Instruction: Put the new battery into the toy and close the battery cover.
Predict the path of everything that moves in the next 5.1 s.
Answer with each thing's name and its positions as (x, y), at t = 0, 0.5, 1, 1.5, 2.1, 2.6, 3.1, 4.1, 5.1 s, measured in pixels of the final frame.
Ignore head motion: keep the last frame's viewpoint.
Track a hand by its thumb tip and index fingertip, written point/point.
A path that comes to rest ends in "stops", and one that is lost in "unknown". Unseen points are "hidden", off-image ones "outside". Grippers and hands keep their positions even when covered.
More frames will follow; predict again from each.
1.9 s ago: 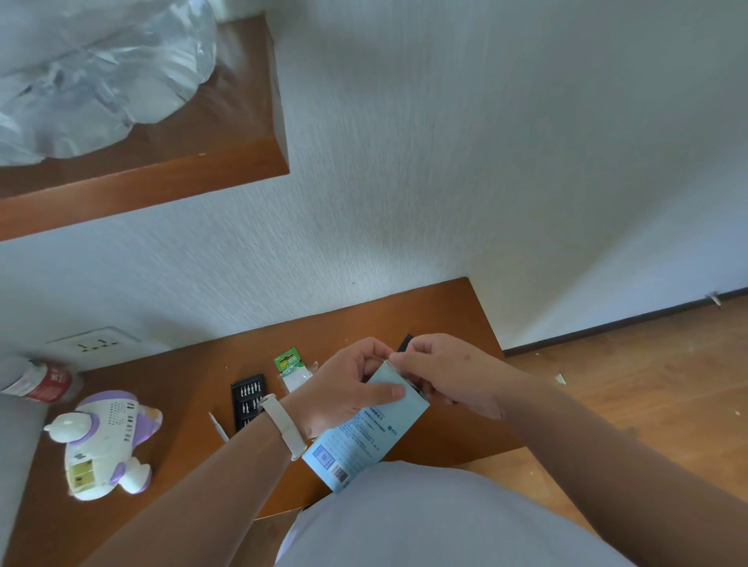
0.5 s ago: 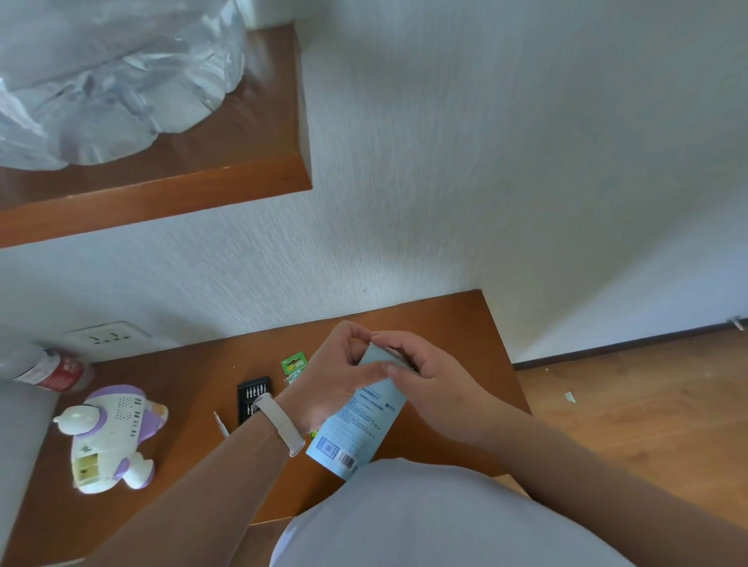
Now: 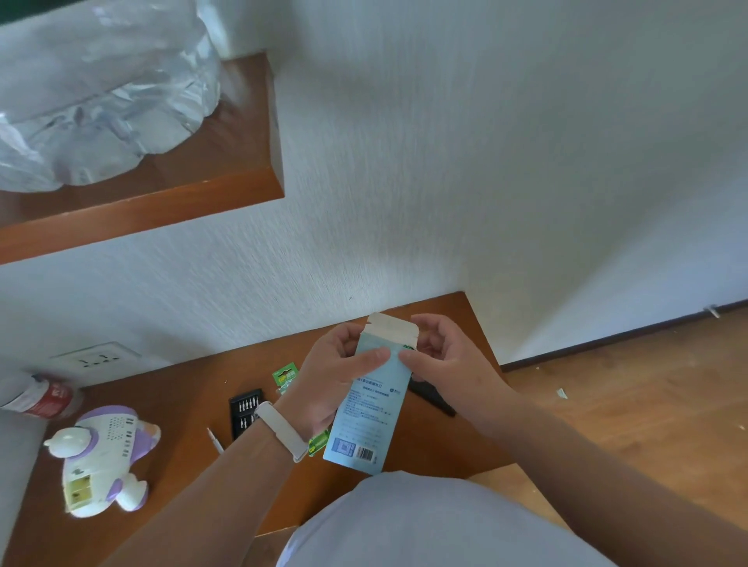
light blue cardboard box: (370, 400) (380, 420) (316, 444) (281, 449) (314, 406) (370, 389) (382, 404) (364, 397) (362, 398)
left hand: (390, 356)/(382, 338) (391, 360)/(378, 336) (298, 348)/(314, 352) (274, 376)/(277, 375) (301, 383)/(307, 371) (355, 377)/(353, 372) (371, 399)/(367, 386) (352, 400)/(342, 377) (318, 421)/(289, 401)
right hand: (397, 351)/(405, 323) (407, 336)/(391, 337) (338, 355)/(330, 360) (297, 377)/(298, 377) (337, 345)/(343, 346) (384, 391)/(387, 379) (392, 406)/(392, 391) (373, 402)/(375, 379) (314, 407)/(313, 396)

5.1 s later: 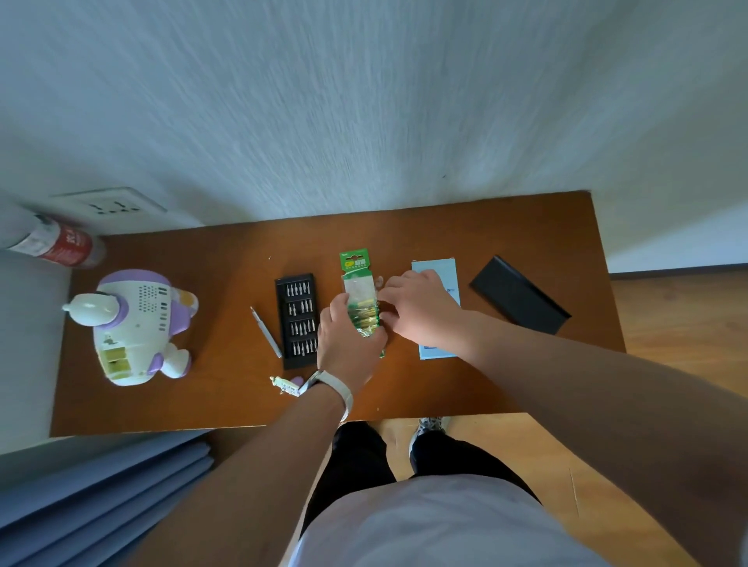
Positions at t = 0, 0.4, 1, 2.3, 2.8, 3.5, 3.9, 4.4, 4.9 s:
green and gold battery: hidden hidden (379, 304) (425, 296) (385, 293) (166, 310) (67, 349) (68, 356) (97, 352)
green and gold battery: hidden hidden (379, 311) (425, 290) (389, 287) (174, 274) (100, 335) (132, 339) (135, 347)
left hand: (381, 324)/(347, 294) (385, 330)/(359, 300) (383, 331)/(355, 302) (399, 304)/(385, 280) (376, 300)/(371, 292) (157, 317)/(169, 315) (71, 357)/(55, 351) (73, 364)/(63, 353) (92, 360)/(92, 347)
right hand: (379, 309)/(376, 294) (372, 313)/(374, 296) (377, 309)/(380, 269) (420, 301)/(439, 314) (384, 303)/(402, 319) (144, 291)/(157, 279) (82, 349)/(81, 353) (102, 361)/(109, 348) (112, 364)/(107, 349)

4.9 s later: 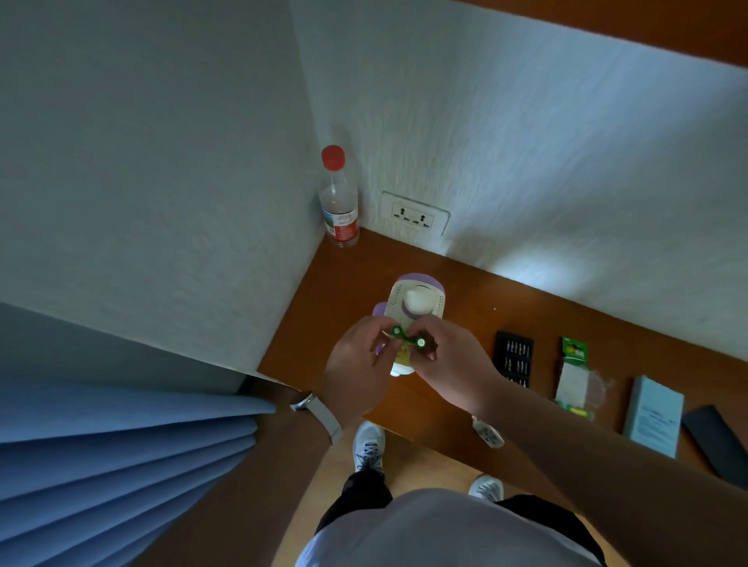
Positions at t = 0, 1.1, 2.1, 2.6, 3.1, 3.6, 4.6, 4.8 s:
left hand: (395, 339)/(395, 328) (394, 345)/(395, 330) (442, 351)/(440, 334) (559, 405)/(551, 375) (574, 445)/(575, 424) (569, 445)/(580, 424) (564, 437)/(571, 423) (562, 438)/(573, 424)
right hand: (407, 350)/(406, 335) (406, 348)/(402, 337) (463, 358)/(460, 339) (593, 416)/(585, 387) (628, 442)/(620, 423) (595, 419)/(588, 408) (584, 416)/(582, 413) (582, 416)/(581, 417)

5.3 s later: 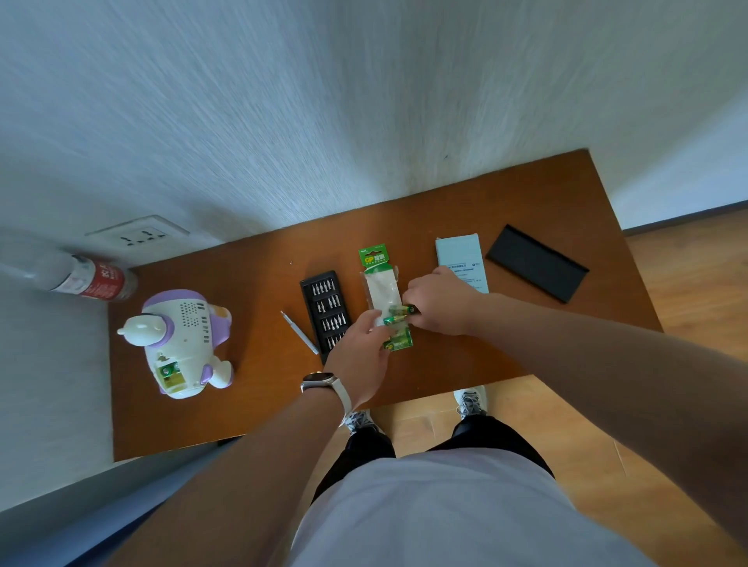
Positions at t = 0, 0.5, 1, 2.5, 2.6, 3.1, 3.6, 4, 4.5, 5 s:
green and gold battery: (397, 318) (396, 318) (416, 312) (147, 373) (132, 380) (132, 388) (166, 380) stops
green and gold battery: (402, 310) (399, 310) (418, 306) (178, 360) (175, 369) (171, 380) (177, 377) stops
left hand: (385, 344)/(391, 326) (385, 345)/(390, 326) (387, 341)/(389, 320) (163, 372)/(144, 356) (150, 381)/(136, 369) (147, 394)/(130, 381) (172, 386)/(167, 368) (173, 387)/(166, 368) (195, 399)/(197, 381) (282, 405)/(278, 384)
right hand: (403, 313)/(415, 313) (399, 314)/(412, 314) (419, 310)/(435, 312) (178, 366)/(179, 354) (173, 377)/(174, 360) (164, 389)/(166, 374) (171, 387)/(170, 378) (173, 386)/(174, 379) (206, 397)/(218, 382) (307, 390)/(313, 372)

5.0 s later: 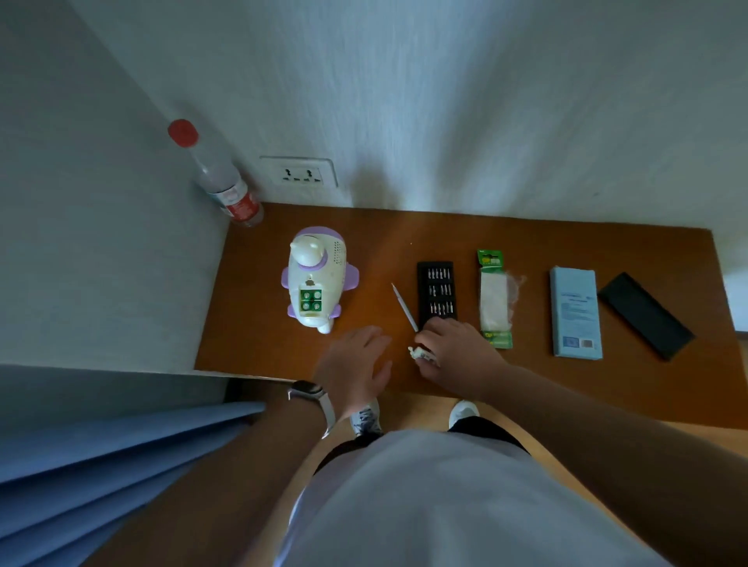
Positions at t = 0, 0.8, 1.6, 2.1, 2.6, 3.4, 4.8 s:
white and purple toy: (317, 277) (317, 277) (317, 277) (317, 277) (317, 277) (319, 275) (259, 234)
white and purple battery cover: (423, 354) (432, 358) (355, 312) (308, 310) (294, 286) (298, 280) (210, 265)
left hand: (386, 365)/(385, 345) (414, 354)/(412, 350) (346, 304)/(346, 292) (306, 296)/(314, 285) (292, 274)/(273, 248) (316, 278)/(311, 256) (250, 222)/(248, 203)
right hand: (417, 358)/(419, 345) (440, 358)/(439, 359) (358, 305)/(352, 316) (323, 299)/(318, 303) (318, 282)/(317, 284) (318, 279)/(323, 282) (261, 245)/(266, 244)

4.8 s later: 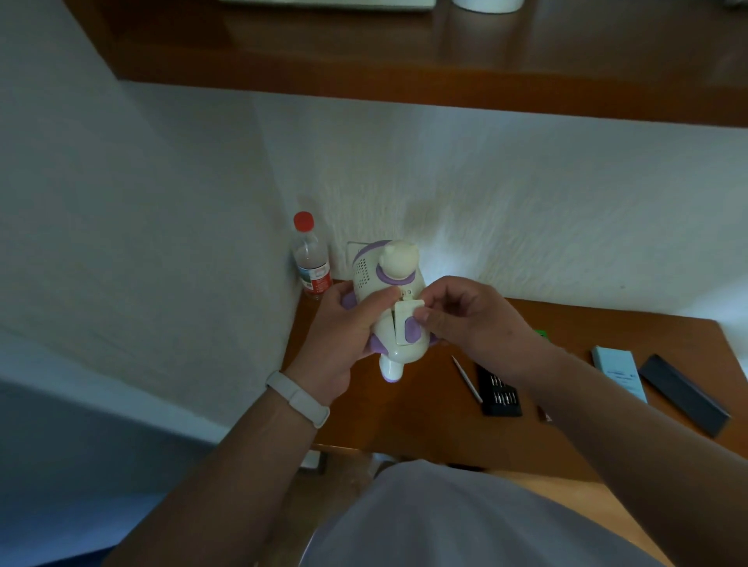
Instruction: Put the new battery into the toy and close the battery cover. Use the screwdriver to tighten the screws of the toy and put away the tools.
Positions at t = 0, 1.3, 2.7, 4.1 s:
white and purple toy: (390, 304) (429, 263) (418, 326) (394, 352)
white and purple battery cover: (409, 323) (448, 307) (435, 354) (401, 377)
left hand: (393, 294)/(375, 279) (435, 292)/(416, 240) (424, 343)/(411, 308) (396, 361)/(383, 336)
right hand: (416, 312)/(415, 312) (459, 277)/(450, 236) (438, 331)/(435, 311) (464, 375)/(469, 373)

